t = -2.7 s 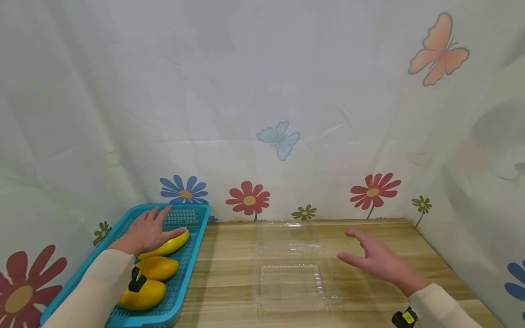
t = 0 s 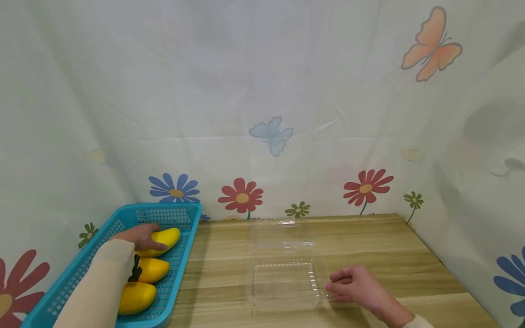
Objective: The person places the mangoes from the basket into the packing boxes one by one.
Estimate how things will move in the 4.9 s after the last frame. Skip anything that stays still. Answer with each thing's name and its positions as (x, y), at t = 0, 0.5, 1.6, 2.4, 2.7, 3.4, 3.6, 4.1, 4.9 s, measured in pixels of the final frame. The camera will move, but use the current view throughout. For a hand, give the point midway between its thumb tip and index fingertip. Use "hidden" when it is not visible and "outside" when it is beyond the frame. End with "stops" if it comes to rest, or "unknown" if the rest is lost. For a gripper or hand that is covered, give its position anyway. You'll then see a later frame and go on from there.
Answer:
long bright yellow mango: (157, 242) (158, 242) (161, 240) (161, 234) (163, 229) (180, 212) (191, 210) (212, 209) (237, 223)
left hand: (162, 236) (160, 238) (162, 236) (164, 231) (167, 229) (186, 213) (196, 212) (216, 212) (239, 224)

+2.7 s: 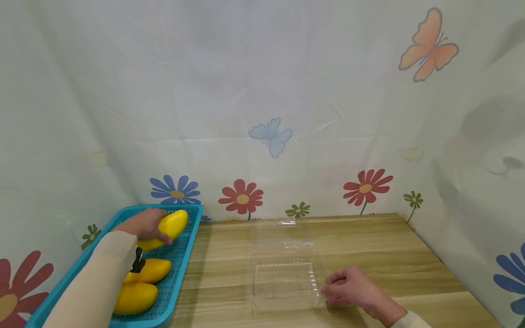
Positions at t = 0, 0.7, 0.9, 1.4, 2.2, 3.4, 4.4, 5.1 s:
long bright yellow mango: (164, 230) (180, 213) (191, 211) (213, 210) (237, 223) (272, 245) (280, 259) (283, 264)
left hand: (168, 230) (187, 214) (197, 213) (216, 212) (240, 225) (271, 247) (279, 260) (282, 264)

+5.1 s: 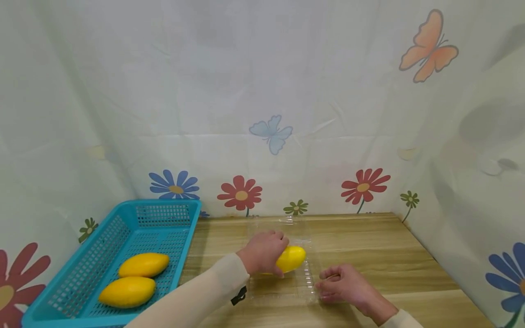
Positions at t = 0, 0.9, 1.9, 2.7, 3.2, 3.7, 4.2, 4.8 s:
left hand: (279, 260) (279, 260) (278, 257) (274, 254) (260, 242) (247, 237) (227, 234) (206, 232)

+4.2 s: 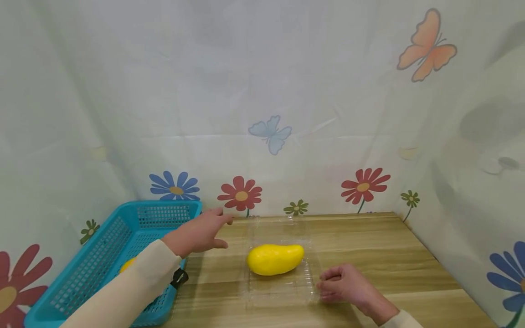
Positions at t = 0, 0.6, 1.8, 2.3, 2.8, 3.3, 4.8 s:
small orange-yellow mango: (130, 264) (130, 264) (130, 264) (130, 264) (130, 264) (151, 263) (150, 261)
left hand: (227, 235) (205, 233) (167, 247) (160, 254) (155, 261) stops

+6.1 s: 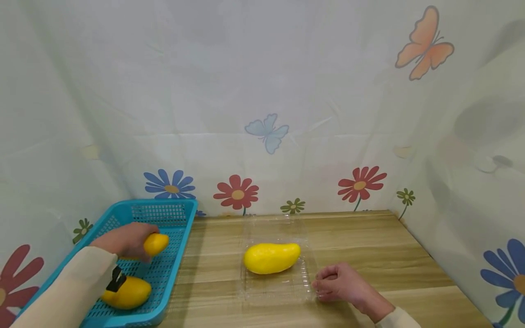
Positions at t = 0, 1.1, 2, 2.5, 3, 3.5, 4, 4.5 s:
small orange-yellow mango: (145, 247) (158, 234) (174, 234) (181, 236) (198, 243) (217, 249) (239, 256) (254, 267)
left hand: (154, 246) (167, 237) (183, 237) (189, 238) (206, 245) (224, 251) (245, 256) (260, 267)

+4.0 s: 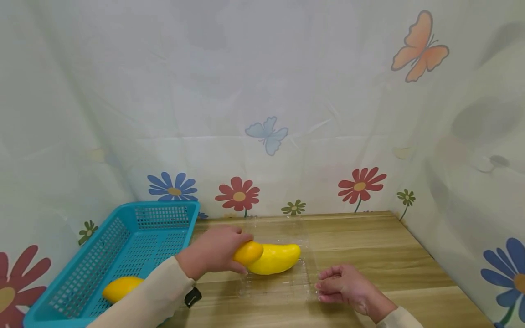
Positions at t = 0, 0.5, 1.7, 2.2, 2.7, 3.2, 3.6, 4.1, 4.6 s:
small orange-yellow mango: (240, 255) (255, 266) (268, 277) (268, 281) (270, 285) stops
left hand: (246, 256) (260, 267) (273, 277) (273, 279) (266, 279) (263, 285) (269, 284) (271, 286) (266, 285)

